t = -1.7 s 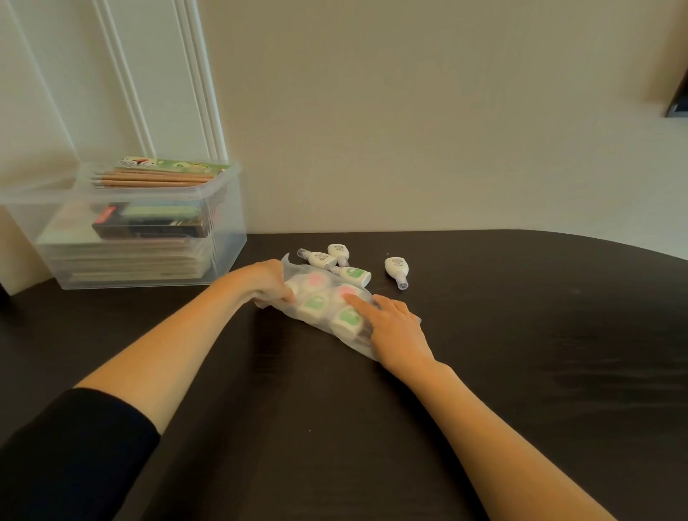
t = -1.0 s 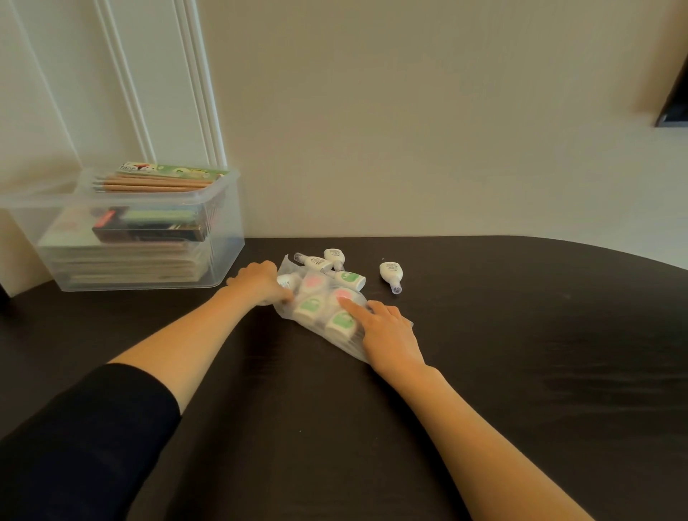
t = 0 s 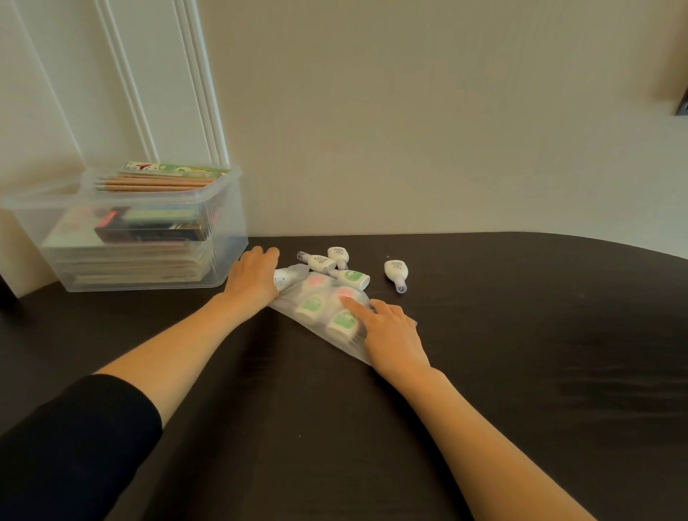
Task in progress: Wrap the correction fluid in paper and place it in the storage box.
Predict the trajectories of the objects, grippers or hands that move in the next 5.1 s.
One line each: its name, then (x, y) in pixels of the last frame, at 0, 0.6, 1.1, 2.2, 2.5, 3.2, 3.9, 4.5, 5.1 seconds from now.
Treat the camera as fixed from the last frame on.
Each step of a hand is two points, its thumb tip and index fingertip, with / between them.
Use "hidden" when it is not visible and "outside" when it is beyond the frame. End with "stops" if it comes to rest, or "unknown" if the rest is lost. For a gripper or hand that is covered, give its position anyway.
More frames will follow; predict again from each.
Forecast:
translucent bag of correction fluid bottles: (328, 309) (329, 308) (331, 309) (351, 321) (358, 322) (358, 320) (359, 321) (347, 322) (348, 320)
left hand: (275, 287)/(270, 264) (294, 292)/(280, 290) (292, 293)/(281, 294) (275, 299)/(275, 302) (263, 293)/(268, 294) (273, 292)/(274, 298) (314, 312)/(289, 299) (284, 308)/(261, 280) (331, 304)/(327, 282)
right hand: (367, 323)/(342, 289) (369, 325)/(342, 288) (370, 327)/(345, 288) (364, 295)/(347, 274) (312, 315)/(291, 293) (325, 315)/(306, 287) (355, 313)/(335, 287) (349, 319)/(324, 291) (357, 304)/(350, 296)

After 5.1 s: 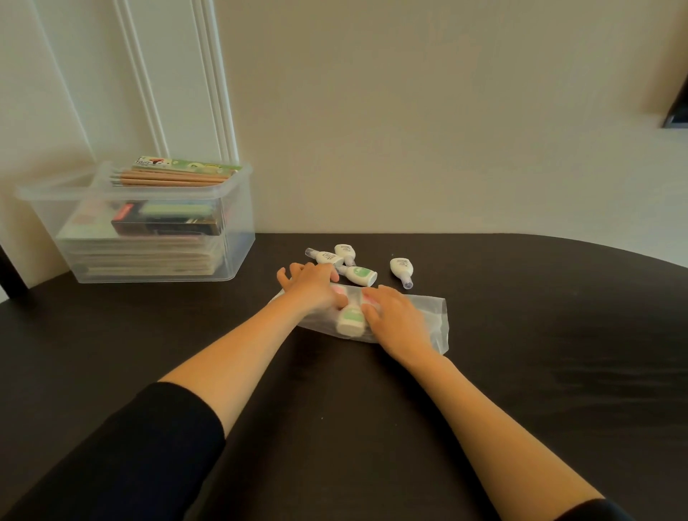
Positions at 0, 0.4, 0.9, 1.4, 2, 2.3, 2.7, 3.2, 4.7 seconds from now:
translucent bag of correction fluid bottles: (358, 314) (353, 315) (351, 314) (349, 312) (347, 312) (347, 312) (342, 311) (342, 312) (330, 311)
left hand: (342, 298)/(337, 277) (330, 287)/(332, 276) (335, 291)/(339, 269) (309, 296)/(298, 280) (361, 310)/(358, 288) (328, 294)/(330, 283) (292, 285)/(292, 272) (378, 296)/(382, 284) (343, 306)/(343, 283)
right hand: (368, 299)/(360, 291) (363, 298)/(355, 292) (362, 301)/(351, 294) (363, 299)/(352, 288) (374, 303)/(363, 283) (373, 305)/(359, 286) (374, 306)/(361, 293) (398, 301)/(396, 297) (399, 321)/(400, 288)

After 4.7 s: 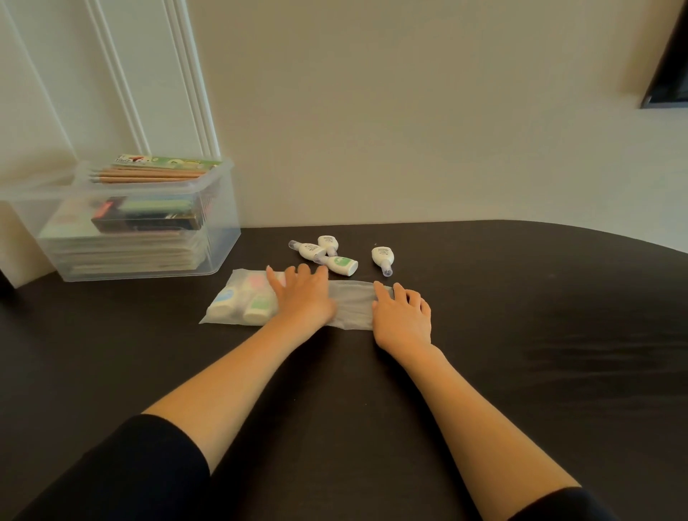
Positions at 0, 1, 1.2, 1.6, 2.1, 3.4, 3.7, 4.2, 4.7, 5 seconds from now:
translucent bag of correction fluid bottles: (310, 301) (318, 314) (314, 307) (309, 303) (297, 298) (293, 277) (284, 276) (271, 284) (273, 282) (280, 280)
white correction fluid bottle with green label: (341, 264) (341, 264) (341, 264) (341, 264) (341, 264) (362, 298) (339, 297) (323, 293) (311, 299) (304, 302)
left hand: (322, 295)/(323, 273) (312, 285)/(309, 265) (303, 277)/(295, 264) (310, 292)/(304, 258) (296, 307)/(253, 269) (304, 290)/(303, 298) (306, 279)/(301, 294) (303, 275)/(303, 297) (282, 272)/(282, 300) (273, 274)/(272, 302)
right hand: (377, 308)/(378, 276) (348, 306)/(351, 276) (364, 304)/(367, 263) (356, 307)/(358, 271) (350, 296)/(353, 307) (360, 297)/(359, 286) (324, 299)/(342, 285) (303, 296)/(308, 283) (298, 291)/(301, 285) (305, 284)/(312, 286)

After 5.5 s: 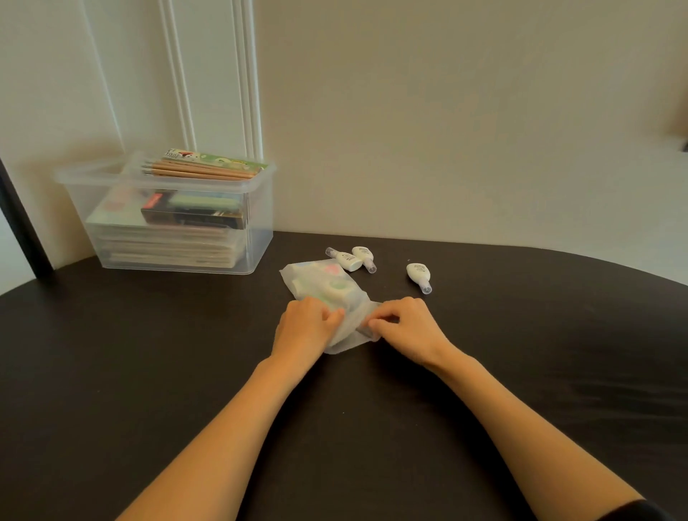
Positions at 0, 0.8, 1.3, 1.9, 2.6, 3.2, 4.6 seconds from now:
translucent bag of correction fluid bottles: (331, 301) (330, 292) (340, 303) (341, 302) (363, 315) (373, 317) (381, 319)
white correction fluid bottle with green label: (338, 316) (330, 306) (338, 316) (338, 309) (347, 322) (356, 319) (359, 324)
left hand: (339, 304)/(321, 332) (310, 306)/(306, 308) (300, 310)/(301, 312) (312, 310)/(314, 315) (351, 303)/(315, 313) (362, 300)/(339, 304) (375, 290)/(337, 259)
right hand: (373, 320)/(371, 337) (340, 298)/(352, 314) (332, 296)/(366, 311) (341, 290)/(366, 301) (373, 301)/(392, 304) (382, 288)/(398, 304) (392, 290)/(403, 308)

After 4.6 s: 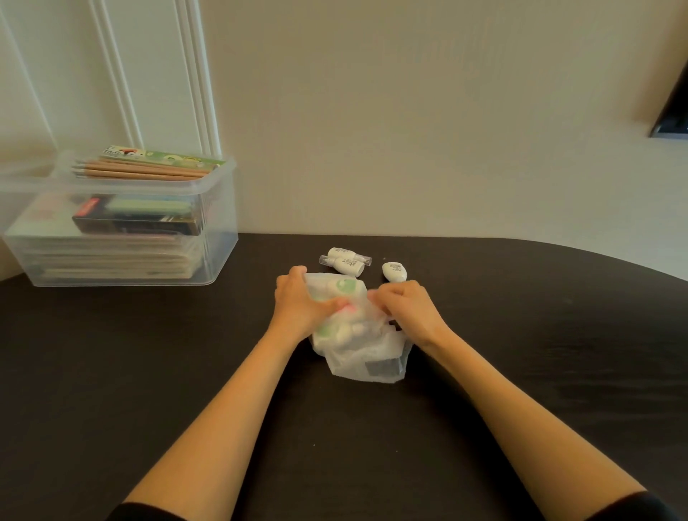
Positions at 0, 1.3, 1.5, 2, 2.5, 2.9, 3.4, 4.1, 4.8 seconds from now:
white correction fluid bottle with green label: (332, 333) (337, 334) (341, 331) (335, 333) (343, 330) (328, 333) (335, 329) (348, 338) (353, 334)
left hand: (348, 295)/(307, 263) (331, 286)/(325, 275) (329, 283)/(322, 271) (342, 290)/(321, 283) (331, 279)/(303, 269) (323, 283)/(307, 291) (325, 279)/(306, 268) (333, 277)/(325, 282) (342, 277)/(319, 290)
right hand: (366, 295)/(378, 314) (343, 289)/(354, 269) (347, 290)/(354, 284) (362, 286)/(369, 293) (351, 279)/(369, 291) (347, 286)/(368, 290) (353, 279)/(373, 292) (350, 274)/(375, 283) (362, 274)/(368, 282)

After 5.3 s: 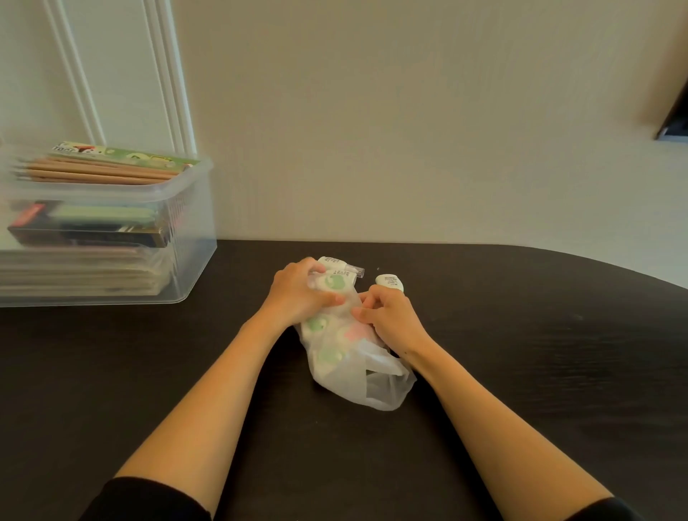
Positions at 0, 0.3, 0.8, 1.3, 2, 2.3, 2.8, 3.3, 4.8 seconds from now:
translucent bag of correction fluid bottles: (348, 342) (346, 347) (348, 337) (350, 339) (356, 348) (353, 346) (339, 338) (339, 336) (321, 324)
white correction fluid bottle: (389, 283) (389, 283) (390, 282) (399, 293) (405, 386) (390, 371) hidden hidden hidden
left hand: (345, 294)/(328, 269) (352, 295)/(337, 272) (340, 287)/(328, 276) (335, 279)/(330, 275) (367, 319)/(365, 339) (356, 323)/(351, 333) (358, 319)/(352, 354) (354, 348)/(325, 330) (319, 320)/(292, 335)
right hand: (355, 310)/(367, 316) (352, 308)/(358, 310) (383, 282)/(387, 299) (410, 295)/(410, 297) (404, 357)/(405, 367) (394, 337)/(395, 348) (357, 325)/(362, 319) (373, 345)/(395, 370) (366, 327)/(356, 321)

